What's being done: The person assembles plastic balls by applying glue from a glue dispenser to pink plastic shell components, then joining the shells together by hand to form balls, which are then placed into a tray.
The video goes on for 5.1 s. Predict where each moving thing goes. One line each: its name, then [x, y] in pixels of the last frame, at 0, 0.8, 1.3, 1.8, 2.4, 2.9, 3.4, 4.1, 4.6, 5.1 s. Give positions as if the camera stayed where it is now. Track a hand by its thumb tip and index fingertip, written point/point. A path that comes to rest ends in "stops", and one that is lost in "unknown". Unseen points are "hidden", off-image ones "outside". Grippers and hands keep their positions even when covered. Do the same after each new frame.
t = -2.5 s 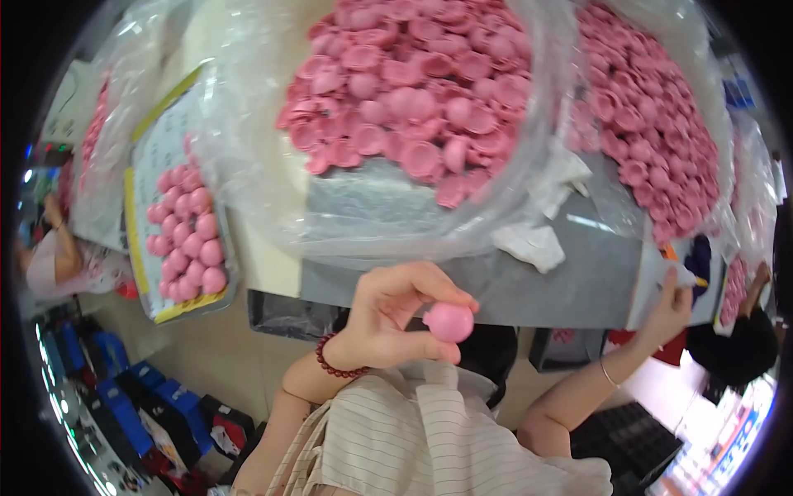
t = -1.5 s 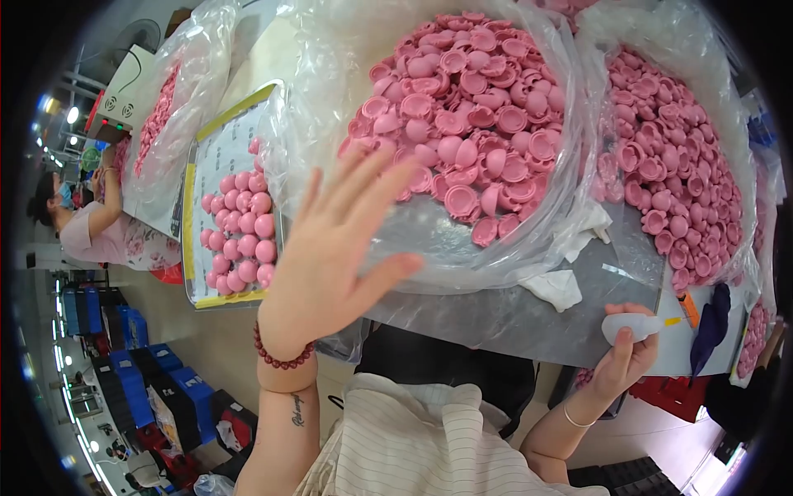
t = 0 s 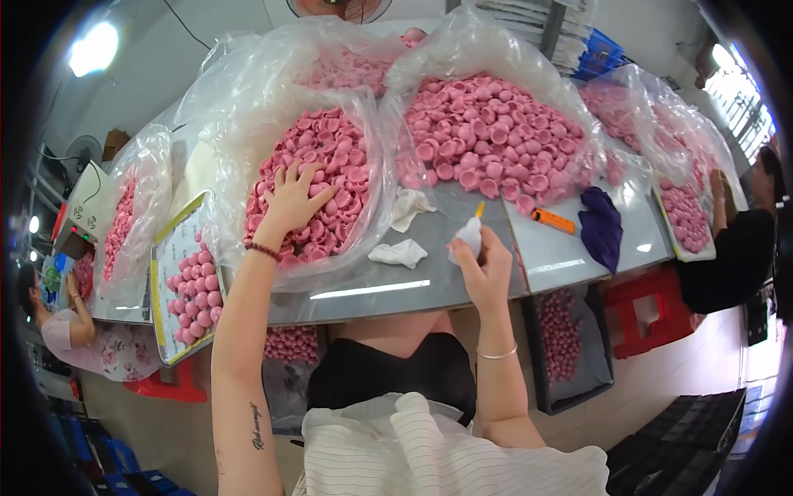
glue bottle with yellow nozzle: [468, 238] [438, 213] [504, 264] [540, 269] [579, 291] [536, 286] [558, 369] [545, 364] [557, 359] [570, 354]
pink rimmed half shell: hidden hidden hidden [317, 182] [400, 305] [447, 278] [443, 281] [451, 273] stops
left hand: [330, 191]/[319, 167] [313, 196]/[295, 181] [334, 180]/[337, 176] [326, 185]/[327, 172] [405, 310]/[405, 292] [436, 299]/[444, 246] [430, 318]/[423, 241] [436, 319]/[428, 238] [436, 319]/[431, 244] [437, 316]/[430, 246]
right hand: [457, 243]/[462, 239] [429, 216]/[435, 217] [496, 265]/[497, 259] [531, 272]/[534, 257] [577, 300]/[566, 268] [540, 315]/[511, 254] [520, 442]/[548, 343] [484, 418]/[525, 320] [556, 443]/[544, 310] [578, 431]/[567, 303]

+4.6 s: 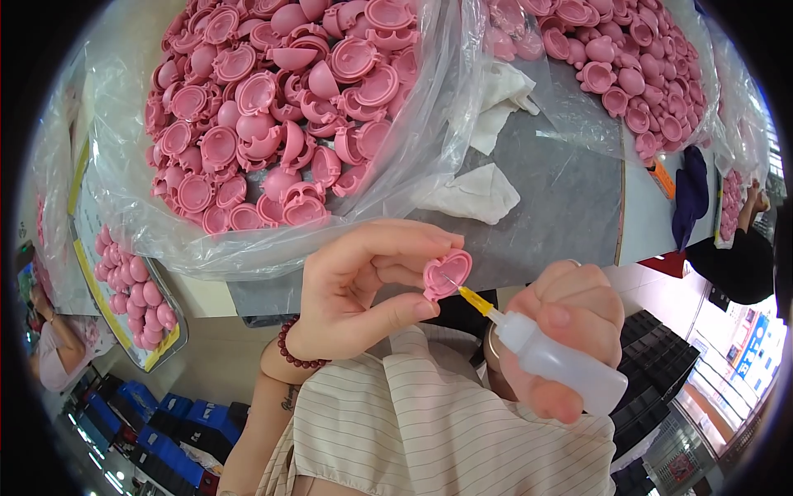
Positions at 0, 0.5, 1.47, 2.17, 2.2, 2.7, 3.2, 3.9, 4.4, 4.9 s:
glue bottle with yellow nozzle: [555, 360] [568, 354] [641, 309] [662, 249] [663, 246] [670, 214] stops
pink rimmed half shell: [447, 274] [445, 273] [443, 276] [414, 281] [418, 279] [420, 290] [430, 288] [433, 290] [436, 291] [442, 287]
pink domed half shell: [615, 102] [615, 102] [615, 102] [615, 102] [615, 102] [619, 119] [618, 121] [550, 203] [531, 243] [458, 289]
left hand: [436, 320]/[430, 244] [436, 316]/[429, 246] [425, 313]/[428, 259] [388, 312]/[401, 227] [395, 308]/[406, 223] [405, 332]/[404, 240] [413, 327]/[421, 252] unknown
right hand: [555, 443]/[543, 311] [577, 432]/[566, 304] [655, 345]/[666, 265] [683, 207]/[708, 208] [677, 193]/[701, 183] [614, 126]/[627, 111] [607, 138]/[620, 130] [554, 222]/[552, 208] [526, 241]/[544, 213] [449, 317]/[469, 267]

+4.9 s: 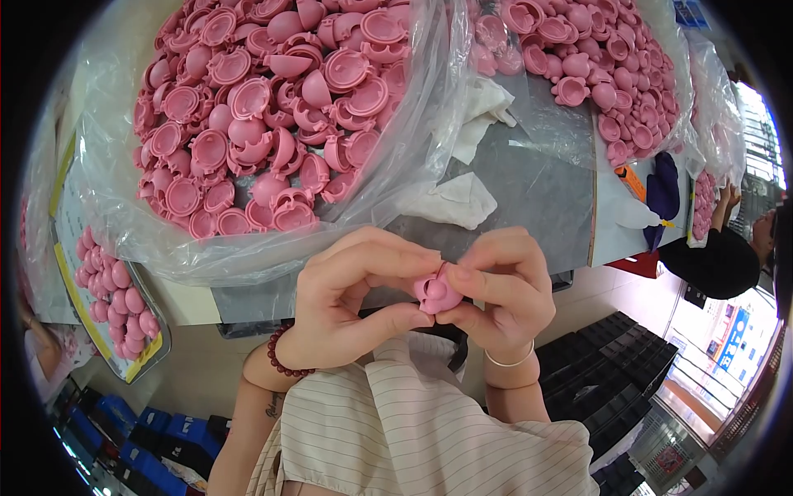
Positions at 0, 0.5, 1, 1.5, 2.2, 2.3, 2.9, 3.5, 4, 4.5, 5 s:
glue bottle with yellow nozzle: [637, 215] [637, 215] [637, 215] [637, 215] [589, 240] [558, 227] [540, 221] [546, 228] [546, 231] [543, 234] [549, 255]
pink rimmed half shell: [428, 290] [422, 287] [410, 300] [416, 311] [391, 309] [388, 310] [377, 311] [106, 313] hidden hidden hidden
pink domed half shell: [445, 290] [431, 295] [413, 311] [421, 321] [394, 321] [389, 317] [378, 315] [107, 311] hidden hidden hidden
pink rimmed half shell: [203, 224] [203, 224] [203, 224] [203, 224] [203, 224] [203, 224] [203, 224] [203, 224] [222, 217] [206, 227] [382, 299]
left hand: [426, 323]/[423, 259] [430, 340]/[432, 261] [419, 348]/[420, 285] [425, 359]/[428, 300] [394, 369]/[401, 293] [384, 375]/[393, 278] [387, 367]/[400, 280] [114, 305]/[96, 294] [226, 221]/[213, 205] [199, 227]/[183, 206] [379, 288]/[400, 258]
right hand: [435, 318]/[453, 270] [422, 315]/[447, 295] [597, 270]/[609, 272] [641, 230]/[661, 229] [605, 240]/[597, 201] [555, 236]/[550, 187] [542, 222]/[533, 180] [554, 226]/[543, 185] [548, 230]/[542, 192] [541, 232]/[538, 192] [572, 265]/[575, 203]

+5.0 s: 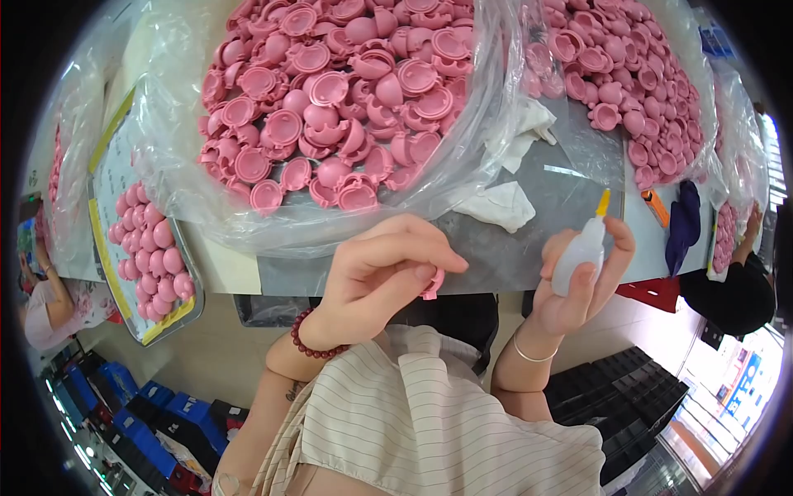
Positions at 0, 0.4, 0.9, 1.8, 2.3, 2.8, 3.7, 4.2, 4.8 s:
glue bottle with yellow nozzle: [580, 257] [596, 285] [572, 340] [550, 343] [551, 338] [552, 323] [644, 276] [650, 253] [654, 228]
pink rimmed half shell: [430, 283] [412, 278] [445, 274] [454, 272] [455, 274] [455, 269] [438, 269] [443, 277] [444, 275]
pink domed half shell: [605, 117] [605, 117] [605, 117] [605, 117] [605, 117] [605, 117] [605, 117] [605, 117] [574, 215]
left hand: [428, 272]/[452, 246] [433, 293]/[451, 253] [421, 295]/[448, 232] [426, 299]/[450, 238] [437, 301]/[446, 234] [442, 306]/[443, 239] [417, 292]/[434, 222] [420, 301]/[437, 243] [424, 302]/[438, 244]
right hand: [599, 268]/[605, 217] [601, 312]/[606, 259] [579, 421]/[571, 309] [522, 402]/[545, 307] [554, 415]/[544, 301] [557, 390]/[550, 279] [646, 307]/[666, 260] [662, 216]/[686, 209] [562, 219]/[574, 206]

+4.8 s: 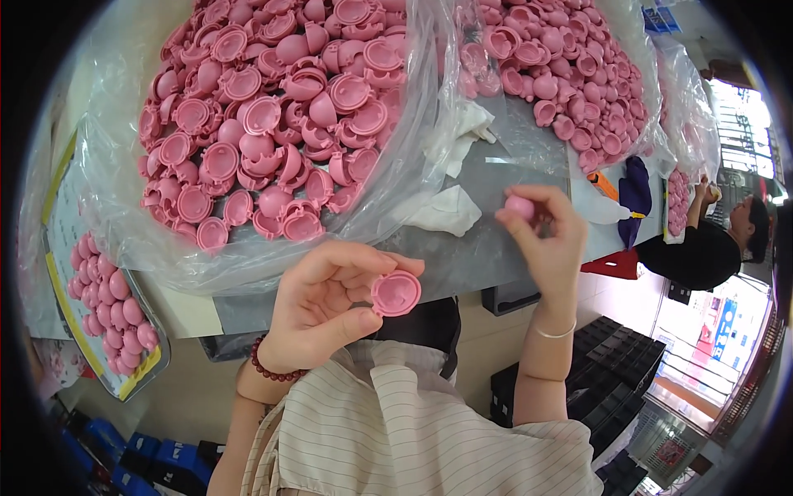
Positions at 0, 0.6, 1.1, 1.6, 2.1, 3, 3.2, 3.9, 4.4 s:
glue bottle with yellow nozzle: [603, 211] [603, 211] [603, 211] [603, 211] [603, 211] [537, 223] [529, 222] [540, 228] [537, 230]
pink rimmed half shell: [395, 293] [397, 289] [415, 294] [413, 293] [401, 305] [379, 301] [368, 311] [101, 269] hidden
pink domed half shell: [519, 208] [509, 223] [443, 302] [424, 293] [404, 313] [380, 304] [369, 315] [104, 265] hidden
left hand: [380, 322]/[384, 263] [386, 323]/[377, 254] [406, 326]/[406, 269] [417, 332]/[414, 268] [407, 354]/[406, 286] [382, 349]/[391, 265] [375, 361]/[378, 280] [121, 307]/[104, 273] [208, 248]/[189, 225]
right hand: [508, 214]/[518, 198] [510, 239]/[527, 206] [431, 317]/[449, 272] [416, 308]/[431, 280] [558, 276]/[568, 264] [532, 225]/[526, 193] [522, 224]/[516, 193] [534, 230]/[526, 202] [531, 232]/[523, 203]

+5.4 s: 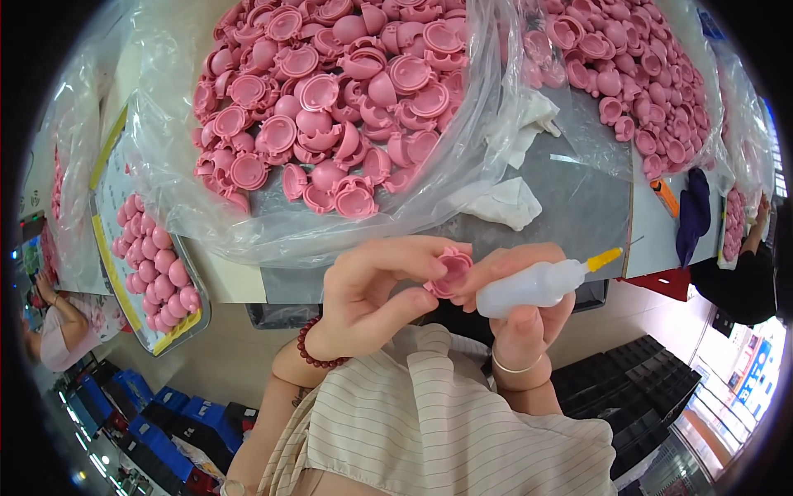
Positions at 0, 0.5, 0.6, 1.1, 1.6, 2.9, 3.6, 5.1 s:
glue bottle with yellow nozzle: [533, 286] [572, 343] [541, 351] [527, 349] [532, 340] [629, 313] [664, 216] [664, 216]
pink rimmed half shell: [449, 273] [449, 271] [449, 273] [452, 273] hidden [448, 277] [401, 290] [443, 290]
left hand: [431, 301]/[439, 271] [430, 303]/[442, 235] stops
right hand: [534, 316]/[509, 248] [580, 421]/[598, 305] [535, 436]/[546, 317] [513, 430]/[520, 316] [531, 423]/[533, 300] [635, 370]/[664, 292] [685, 230]/[714, 245] [539, 272]/[566, 227]

